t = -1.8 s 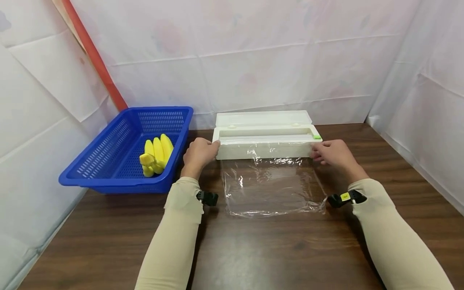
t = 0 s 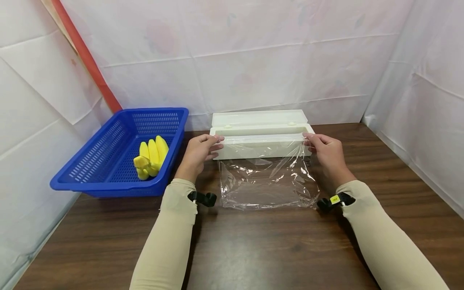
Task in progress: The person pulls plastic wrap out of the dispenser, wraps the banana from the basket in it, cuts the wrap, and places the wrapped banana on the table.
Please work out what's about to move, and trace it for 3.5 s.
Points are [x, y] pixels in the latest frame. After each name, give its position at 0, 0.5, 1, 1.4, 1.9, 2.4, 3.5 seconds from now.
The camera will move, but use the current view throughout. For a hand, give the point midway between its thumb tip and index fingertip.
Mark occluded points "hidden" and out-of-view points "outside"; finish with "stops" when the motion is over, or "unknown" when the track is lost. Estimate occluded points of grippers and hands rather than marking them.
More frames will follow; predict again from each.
clear plastic wrap sheet: [267, 174] [266, 172] [266, 170] [267, 167] [267, 163] stops
left hand: [213, 138] [211, 136] [210, 134] [210, 132] [209, 131] stops
right hand: [301, 135] [303, 134] [305, 133] [308, 131] [312, 129] [312, 129] [316, 126]

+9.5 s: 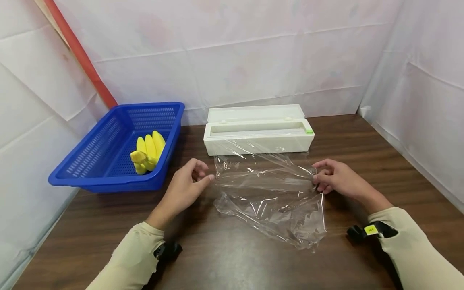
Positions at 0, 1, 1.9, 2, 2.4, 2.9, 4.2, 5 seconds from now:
clear plastic wrap sheet: [268, 189] [265, 196] [267, 201] [267, 201] [267, 203] [268, 198] [265, 187] [265, 187]
left hand: [206, 177] [222, 247] [227, 260] [231, 251] [212, 167] [207, 147] [210, 163] [217, 206]
right hand: [308, 172] [308, 174] [301, 157] [300, 154] [298, 147] [293, 144] [299, 148] [294, 192]

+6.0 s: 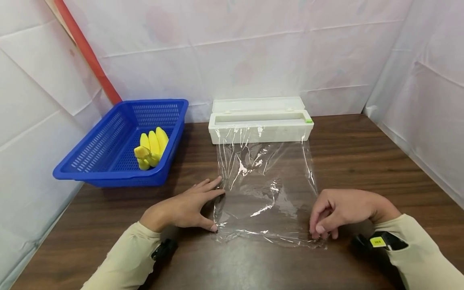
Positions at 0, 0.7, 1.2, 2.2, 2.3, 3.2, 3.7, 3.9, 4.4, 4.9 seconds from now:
left hand: [216, 210] [214, 205] [214, 231] [210, 236] [210, 236] [211, 228] [215, 214] [217, 210] [216, 220] [218, 217]
right hand: [312, 233] [315, 242] [313, 241] [319, 240] [316, 235] [311, 211] [308, 201] [307, 194] [314, 198] [316, 190]

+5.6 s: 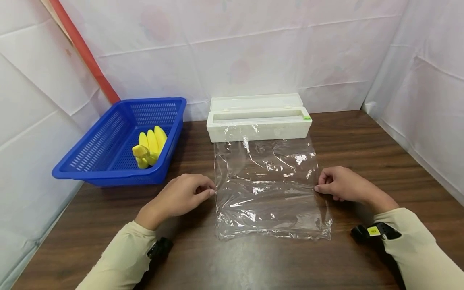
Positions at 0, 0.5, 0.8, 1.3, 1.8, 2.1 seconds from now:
left hand: [208, 192] [191, 177] [183, 169] [174, 159] [162, 149] [157, 145]

